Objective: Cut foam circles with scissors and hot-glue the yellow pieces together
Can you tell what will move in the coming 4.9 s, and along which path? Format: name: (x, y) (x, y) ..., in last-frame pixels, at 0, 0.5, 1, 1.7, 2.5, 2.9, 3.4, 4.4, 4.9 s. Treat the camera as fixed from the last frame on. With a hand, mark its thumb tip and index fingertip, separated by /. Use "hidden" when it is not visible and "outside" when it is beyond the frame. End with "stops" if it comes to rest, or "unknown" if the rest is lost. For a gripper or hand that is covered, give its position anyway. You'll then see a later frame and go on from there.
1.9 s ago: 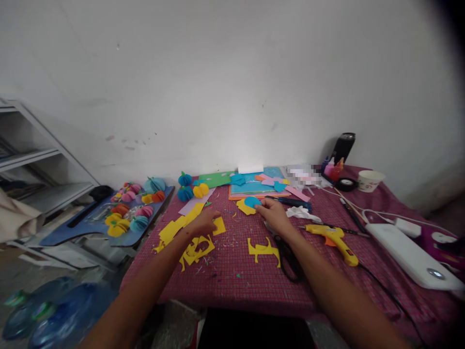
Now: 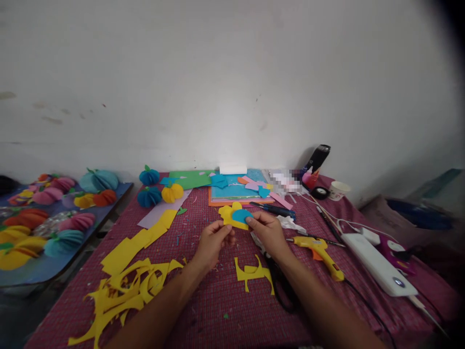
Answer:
blue foam oval template: (241, 215) (236, 222) stops
right hand: (248, 218)/(250, 225) (243, 223)/(242, 228) (242, 224)/(240, 220) (241, 223)/(241, 231) stops

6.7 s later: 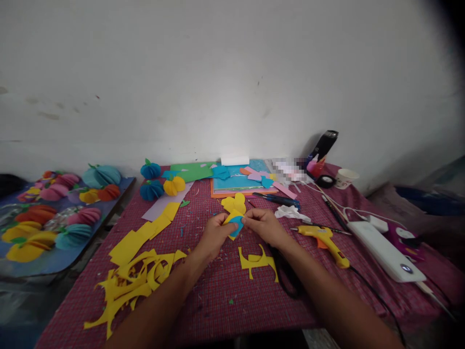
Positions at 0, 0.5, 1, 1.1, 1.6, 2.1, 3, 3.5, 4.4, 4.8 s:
blue foam oval template: (235, 226) (232, 220) (228, 220) (228, 221) (223, 218) (235, 229) (237, 232) stops
small yellow foam rectangle: (232, 222) (229, 218) (225, 217) (225, 218) (221, 215) (231, 225) (234, 228) stops
black-handled scissors: (283, 267) (275, 254) (282, 252) (296, 254) (255, 235) (267, 258) (261, 263) stops
left hand: (239, 224)/(237, 223) (235, 219)/(231, 217) (234, 220)/(230, 215) (234, 220)/(230, 215) (227, 217)/(227, 211) (238, 227)/(238, 221) (240, 231)/(240, 223) stops
right hand: (242, 220)/(246, 227) (279, 259)/(280, 260) (293, 270)/(287, 254) (298, 265)/(289, 249) (256, 246)/(254, 234) (268, 279)/(264, 249) (265, 285)/(258, 263) (262, 284)/(257, 261) (262, 286)/(257, 263) (268, 281)/(261, 265)

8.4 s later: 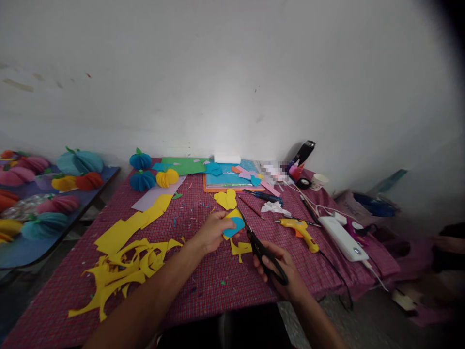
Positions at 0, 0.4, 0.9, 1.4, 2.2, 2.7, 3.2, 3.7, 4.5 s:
blue foam oval template: (234, 227) (235, 228) (236, 231) (236, 233) (237, 236) (237, 237) (237, 240) (236, 241) (238, 237)
small yellow foam rectangle: (233, 220) (234, 221) (235, 224) (236, 226) (237, 229) (238, 232) (238, 234) (238, 235) (240, 231)
black-handled scissors: (259, 247) (261, 248) (263, 250) (264, 251) (265, 254) (265, 255) (265, 256) (266, 258) (274, 250)
left hand: (239, 226)/(239, 221) (239, 229)/(240, 223) (239, 231)/(241, 228) (240, 233)/(241, 231) (239, 236)/(240, 233) (239, 239)/(240, 235) (239, 242)/(242, 237) (240, 244)/(243, 240) (240, 239)/(239, 236)
right hand: (261, 258)/(254, 248) (263, 259)/(257, 252) (266, 263)/(259, 253) (269, 263)/(261, 255) (270, 266)/(261, 255) (269, 269)/(261, 257) (271, 269)/(261, 258) (270, 271)/(262, 260) (275, 255)/(271, 248)

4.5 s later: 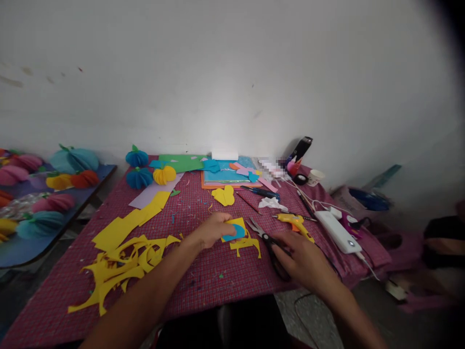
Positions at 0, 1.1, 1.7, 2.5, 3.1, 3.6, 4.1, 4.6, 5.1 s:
blue foam oval template: (235, 232) (236, 220) (231, 213) (228, 209) (224, 206) (225, 207) (223, 205) (225, 206) (231, 210)
small yellow foam rectangle: (237, 226) (239, 215) (234, 210) (230, 206) (225, 202) (226, 203) (224, 201) (225, 202) (232, 207)
black-handled scissors: (270, 243) (283, 245) (271, 244) (283, 241) (258, 248) (257, 247) (256, 250) (256, 248) (254, 240)
left hand: (237, 234)/(236, 231) (241, 222)/(241, 218) (235, 213)/(233, 210) (232, 209)/(229, 208) (228, 205)/(224, 204) (229, 206)/(226, 205) (228, 206)/(224, 205) (229, 206)/(226, 204) (235, 210)/(231, 208)
right hand: (271, 248)/(267, 242) (244, 225)/(247, 232) (278, 255)/(275, 248) (290, 262)/(278, 250) (259, 264)/(249, 254) (257, 260)/(248, 255) (259, 264)/(252, 262) (257, 260)/(250, 258) (253, 249)/(245, 244)

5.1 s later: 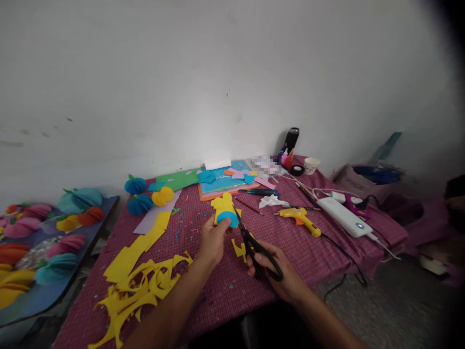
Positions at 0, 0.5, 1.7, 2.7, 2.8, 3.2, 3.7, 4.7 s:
blue foam oval template: (228, 219) (231, 222) (233, 226) (235, 228) (235, 228) (235, 229) (237, 231) (239, 236)
small yellow foam rectangle: (229, 215) (232, 218) (236, 222) (236, 224) (236, 224) (237, 225) (237, 227) (239, 232)
black-handled scissors: (252, 245) (254, 243) (258, 245) (260, 247) (260, 247) (259, 246) (260, 247) (264, 251)
left hand: (232, 218)/(228, 216) (235, 221)/(232, 217) (237, 224)/(235, 222) (239, 227)/(237, 224) (239, 227)/(238, 225) (239, 228)/(239, 225) (240, 230)/(240, 227) (242, 236)/(242, 232)
right hand: (254, 255)/(247, 250) (257, 254)/(251, 252) (259, 256)/(252, 247) (262, 256)/(254, 248) (263, 257)/(256, 249) (262, 255)/(254, 248) (264, 257)/(256, 249) (268, 262)/(258, 250)

